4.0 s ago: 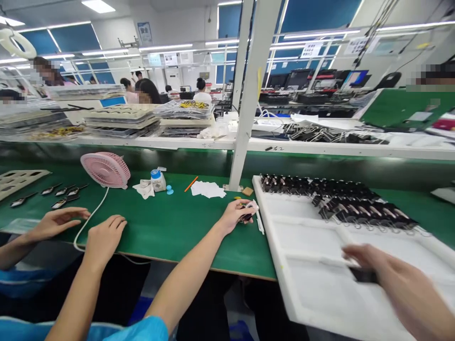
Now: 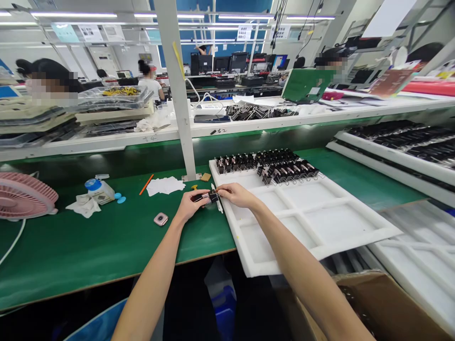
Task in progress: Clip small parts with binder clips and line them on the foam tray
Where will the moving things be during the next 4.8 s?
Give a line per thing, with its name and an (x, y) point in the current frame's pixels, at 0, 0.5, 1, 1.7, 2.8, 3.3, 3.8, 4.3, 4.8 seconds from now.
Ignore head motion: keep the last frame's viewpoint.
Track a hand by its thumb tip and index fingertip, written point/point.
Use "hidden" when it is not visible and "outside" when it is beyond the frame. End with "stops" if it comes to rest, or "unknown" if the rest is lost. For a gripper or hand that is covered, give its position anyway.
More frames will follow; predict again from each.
pink square watch case: (205, 196) (233, 170) (262, 174) (260, 175) hidden hidden hidden hidden hidden
black binder clip: (197, 198) (225, 169) (257, 172) (254, 172) hidden hidden hidden hidden hidden
black binder clip: (213, 196) (241, 172) (267, 179) (265, 180) hidden hidden hidden hidden hidden
pink square watch case: (161, 219) (161, 219) (161, 219) (161, 219) (157, 221) (197, 199) (208, 198) stops
black binder clip: hidden hidden hidden hidden hidden hidden (278, 200) (223, 183) (229, 191)
left hand: (211, 198)/(210, 192) (203, 189)/(200, 179) (206, 192)/(204, 183) (206, 192)/(204, 184) (164, 218)/(158, 218) (204, 201)/(201, 195) (209, 198)/(207, 194) (209, 196)/(206, 193) (207, 193)/(203, 191)
right hand: (219, 191)/(215, 195) (247, 171)/(244, 174) (268, 181)/(270, 180) (261, 184)/(264, 183) unknown

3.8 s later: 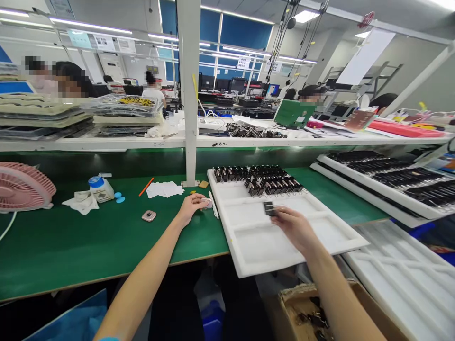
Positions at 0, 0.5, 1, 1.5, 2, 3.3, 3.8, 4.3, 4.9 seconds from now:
pink square watch case: (206, 203) (206, 202) (206, 199) stops
black binder clip: (269, 207) (221, 190) (226, 198) (217, 196) (216, 199) (207, 199) (206, 202) (205, 203) (202, 206)
left hand: (208, 203)/(205, 199) (208, 201)/(204, 198) (207, 198)/(202, 196) (204, 194)/(201, 193) (205, 195)/(203, 194) (208, 194)/(204, 189) (213, 197)/(208, 194) stops
right hand: (277, 212)/(276, 211) (225, 186)/(228, 193) (229, 192)/(233, 199) (220, 197)/(222, 199) (222, 195)/(221, 204) (367, 237)/(355, 243) (298, 307)/(305, 309) (314, 314)/(312, 309) (320, 241)/(317, 252)

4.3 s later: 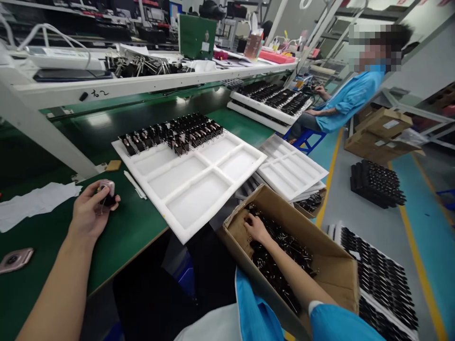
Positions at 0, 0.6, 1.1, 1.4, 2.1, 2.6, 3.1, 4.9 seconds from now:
pink square watch case: (107, 188) (104, 190) (114, 194) (119, 197) (124, 201) (163, 152) (162, 149) hidden
black binder clip: (108, 200) (106, 206) (112, 209) (113, 211) (113, 208) (157, 148) (158, 149) hidden
black binder clip: hidden (230, 179) (133, 189) (135, 191) (134, 197) (169, 156) (168, 152) hidden
left hand: (113, 186)/(108, 184) (111, 191)/(110, 186) (114, 195)/(119, 188) (118, 198)/(121, 189) (127, 204)/(131, 194) (106, 191)/(114, 182) (108, 192)/(114, 183) (18, 262)/(5, 275)
right hand: (246, 222)/(245, 219) (235, 179)/(236, 188) (133, 180)/(146, 187) (138, 184)/(143, 188) (134, 194)/(134, 190) (164, 156)/(173, 156) (165, 154)/(169, 154) unknown

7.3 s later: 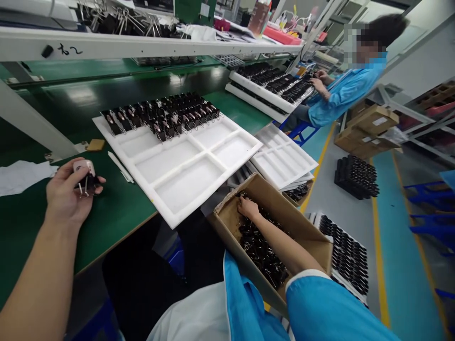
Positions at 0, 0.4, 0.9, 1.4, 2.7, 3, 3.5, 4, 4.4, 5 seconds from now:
pink square watch case: (83, 168) (91, 169) (92, 174) (90, 177) (101, 190) (102, 189) (108, 172) (145, 137) (139, 139) hidden
black binder clip: (87, 183) (89, 185) (89, 190) (88, 192) (88, 197) (86, 196) (93, 172) (138, 135) (131, 137) hidden
black binder clip: hidden hidden (243, 198) (257, 166) (112, 186) (113, 184) (121, 172) (151, 139) (147, 140) hidden
left hand: (95, 167)/(85, 160) (96, 172)/(89, 165) (94, 176)/(93, 169) (95, 178)/(97, 170) (103, 189)/(110, 178) (103, 188)/(109, 179) (62, 174)/(78, 163) (49, 172)/(67, 165) (59, 172)/(73, 165) outside
right hand: (239, 206)/(240, 203) (238, 202)/(242, 206) (245, 195)/(250, 203) (262, 164)/(260, 176) (114, 177)/(126, 172) (115, 177)/(120, 171) (107, 165)/(118, 167) (142, 137)/(149, 140) (137, 136)/(146, 134) (238, 227)/(239, 226)

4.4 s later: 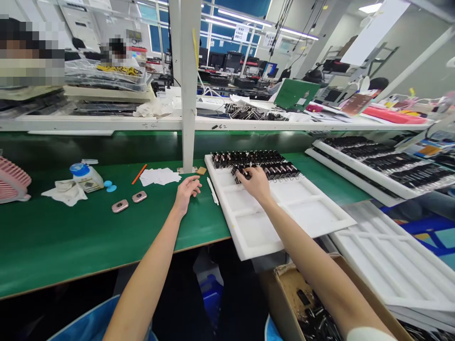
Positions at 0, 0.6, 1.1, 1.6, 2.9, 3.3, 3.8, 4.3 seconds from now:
pink square watch case: (139, 196) (143, 196) (200, 185) (212, 187) (209, 185) (207, 182) (209, 185) (210, 185)
black binder clip: hidden hidden hidden (333, 274) (245, 192) (220, 182) (217, 186) (216, 186)
left hand: (201, 180)/(202, 177) (145, 194)/(141, 196) (205, 188)/(199, 183) (216, 191)/(212, 185) (214, 188)/(210, 182) (207, 181)/(205, 178) (210, 183)/(208, 181) (212, 185)/(209, 181)
right hand: (241, 172)/(245, 172) (299, 313)/(300, 313) (317, 312)/(313, 312) (344, 278)/(331, 282) (247, 192)/(253, 201) (224, 176)/(225, 184) (224, 183)/(219, 188) (222, 183)/(217, 188)

